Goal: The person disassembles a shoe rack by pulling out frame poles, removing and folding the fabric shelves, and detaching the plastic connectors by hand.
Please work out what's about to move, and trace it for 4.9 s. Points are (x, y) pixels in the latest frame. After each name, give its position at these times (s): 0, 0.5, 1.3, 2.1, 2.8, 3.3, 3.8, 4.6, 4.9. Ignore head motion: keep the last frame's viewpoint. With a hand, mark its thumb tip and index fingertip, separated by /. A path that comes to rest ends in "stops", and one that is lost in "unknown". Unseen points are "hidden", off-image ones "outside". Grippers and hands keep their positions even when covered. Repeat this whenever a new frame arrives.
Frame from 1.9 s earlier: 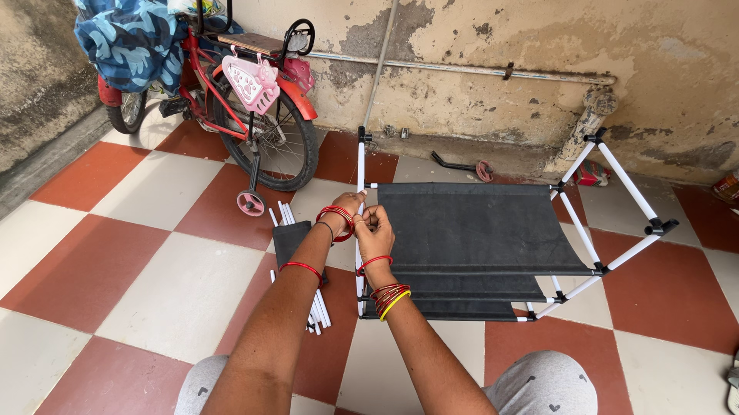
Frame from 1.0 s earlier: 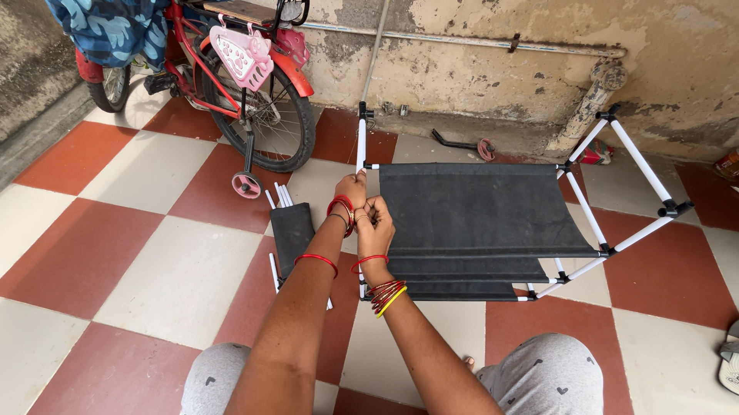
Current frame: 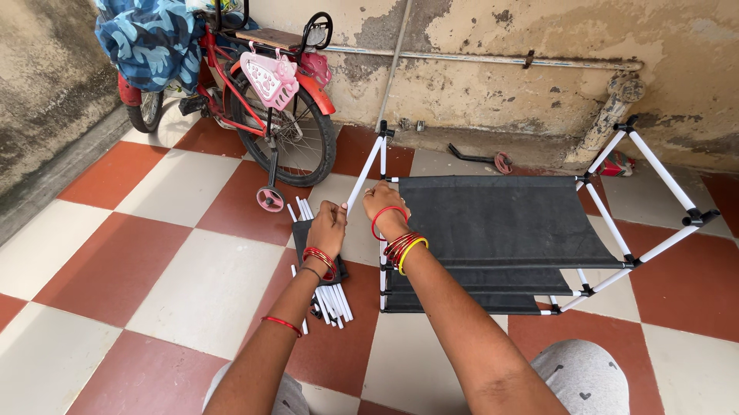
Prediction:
white plastic pole: (363, 176) (360, 179) (359, 180) (363, 177) (362, 182) (362, 185) (363, 185) (361, 199) (331, 193)
left hand: (345, 205)/(339, 217) (352, 214)/(340, 219) (351, 211)/(340, 226) (339, 208)/(350, 227) (342, 217)/(356, 231) (343, 221)/(354, 235) (345, 223)/(351, 238) (337, 231)/(342, 244) (329, 238)/(337, 248)
right hand: (369, 191)/(375, 193) (367, 207)/(375, 212) (366, 205)/(375, 208) (365, 207)/(375, 206) (362, 210)/(373, 208) (367, 207)/(374, 205) (367, 204)/(374, 202) (369, 203)/(375, 200) (355, 189)/(362, 188)

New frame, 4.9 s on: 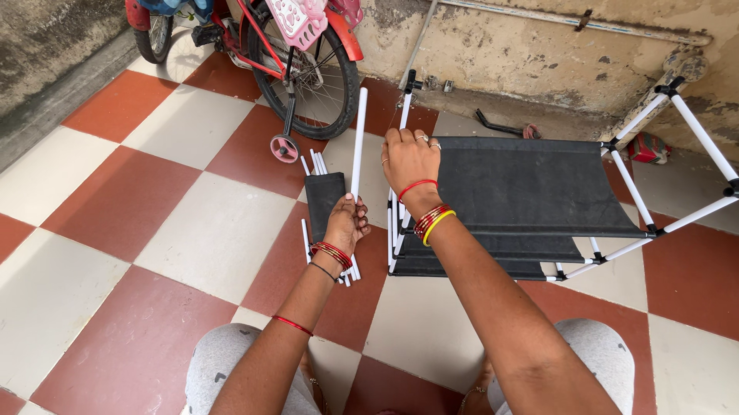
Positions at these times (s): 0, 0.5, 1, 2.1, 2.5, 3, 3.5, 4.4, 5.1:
white plastic pole: (358, 148) (341, 177) (330, 217) (299, 255) (304, 254) stops
left hand: (352, 194)/(359, 205) (334, 229)/(344, 239) (323, 253)/(333, 259) (296, 278)/(298, 284) (301, 281)/(302, 281) (309, 273)/(303, 276) (309, 280)/(299, 275) (337, 253)/(328, 244) (382, 227)/(381, 220)
right hand: (388, 144)/(395, 144) (338, 223)/(342, 222) (330, 255)/(329, 250) (330, 290)/(329, 290) (333, 293)/(331, 292) (337, 299)/(335, 299) (333, 290)/(331, 290) (346, 247)/(341, 242) (377, 217)/(377, 213)

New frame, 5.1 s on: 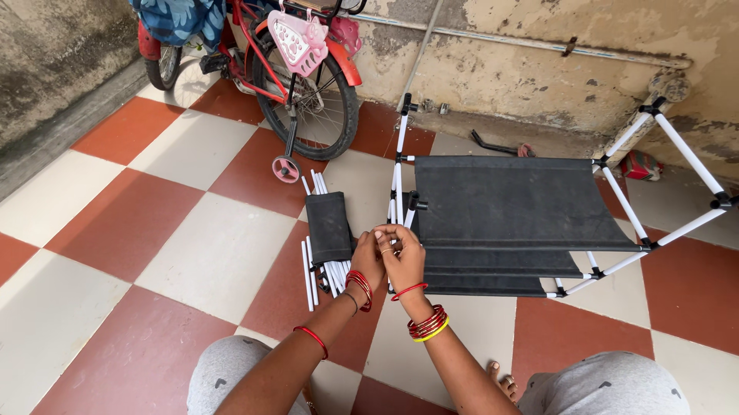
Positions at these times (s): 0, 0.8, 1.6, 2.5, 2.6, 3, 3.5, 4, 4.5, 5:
left hand: (385, 245)/(383, 237) (414, 250)/(415, 223) (411, 251)/(422, 221) (410, 251)/(422, 221) (409, 252)/(424, 222) (409, 250)/(423, 221) (410, 251)/(424, 221) (388, 230)/(401, 223) (407, 200)/(417, 181) (422, 193)/(414, 185)
right hand: (378, 234)/(379, 230) (405, 204)/(412, 195) (408, 205)/(419, 196) (407, 209)/(420, 198) (411, 208)/(416, 196) (422, 202)/(408, 189) (423, 199)/(406, 187) (419, 228)/(423, 212) (409, 227)/(411, 218) (407, 225)/(410, 220)

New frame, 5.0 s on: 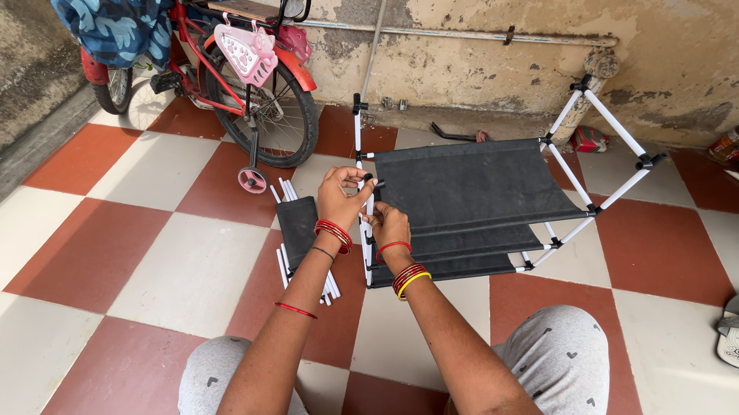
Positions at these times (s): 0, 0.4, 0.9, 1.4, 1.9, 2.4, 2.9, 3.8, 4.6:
black plastic connector: (372, 182) (361, 180) (329, 218) (316, 251) (310, 277) (296, 286) (292, 277) stops
left hand: (375, 184)/(367, 177) (352, 178)/(349, 174) (324, 222)/(326, 212) (316, 257)/(317, 248) (315, 289)/(312, 281) (296, 299)/(298, 302) (289, 288)/(292, 291) (300, 289)/(304, 286) (331, 224)/(337, 216)
right hand: (367, 216)/(369, 211) (369, 212)/(369, 209) (366, 215)/(368, 211) (364, 228)/(365, 226) (366, 241)/(374, 217) (367, 245)/(378, 220) (365, 242)/(375, 221) (365, 249)/(376, 223) (363, 249)/(369, 229)

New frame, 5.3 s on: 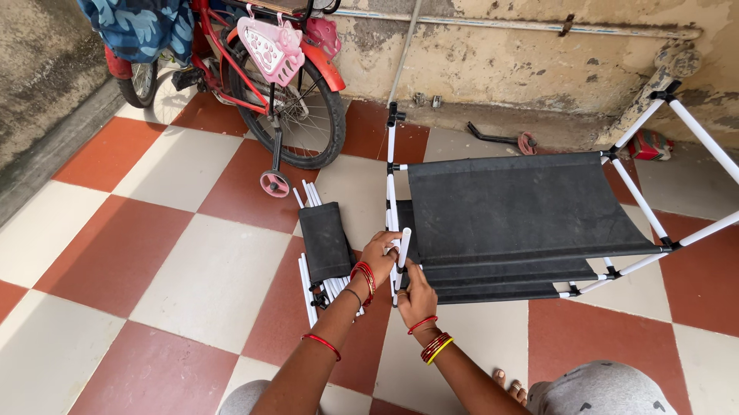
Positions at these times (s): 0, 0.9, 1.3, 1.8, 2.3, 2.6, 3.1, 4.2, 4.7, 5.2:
left hand: (394, 251)/(405, 238) (393, 261)/(400, 232) (390, 265)/(399, 231) (393, 269)/(401, 230) (392, 267)/(401, 230) (393, 268)/(403, 231) (390, 270)/(403, 230) (388, 272)/(401, 231) (387, 274)/(400, 231) (391, 269)/(398, 231)
right hand: (406, 292)/(407, 260) (392, 149)/(401, 145) (380, 117)/(399, 109) (393, 114)/(399, 111) (388, 116)/(391, 108) (382, 119)/(399, 112) (401, 113)/(392, 113) (393, 111)/(388, 106) (394, 113)/(392, 106) (389, 109)/(385, 99)

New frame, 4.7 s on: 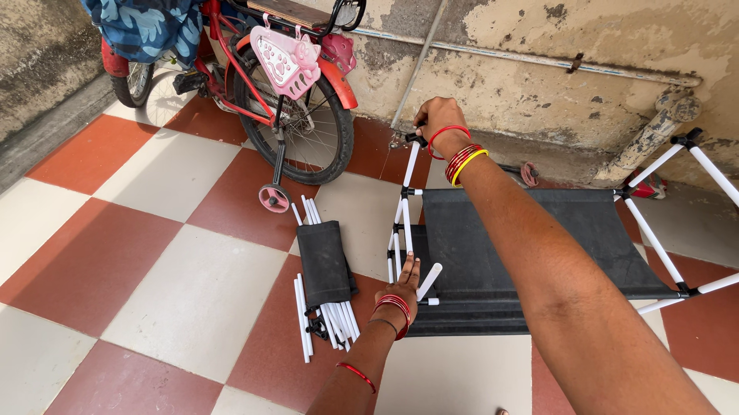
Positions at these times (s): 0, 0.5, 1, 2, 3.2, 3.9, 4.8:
black plastic connector: (417, 136) (412, 129) (394, 174) (348, 304) (313, 317) (317, 314) (322, 326)
left hand: (399, 306)/(416, 259) (403, 300)/(412, 259) (373, 262)/(375, 239) (346, 303)/(350, 289) (308, 321)/(309, 320) (307, 317)/(314, 318) (313, 305)/(329, 303)
right hand: (419, 133)/(418, 126) (416, 128)/(412, 117) (399, 168)/(393, 155) (358, 303)/(341, 294) (348, 340)/(346, 335) (348, 346)/(344, 344) (359, 337)/(353, 337)

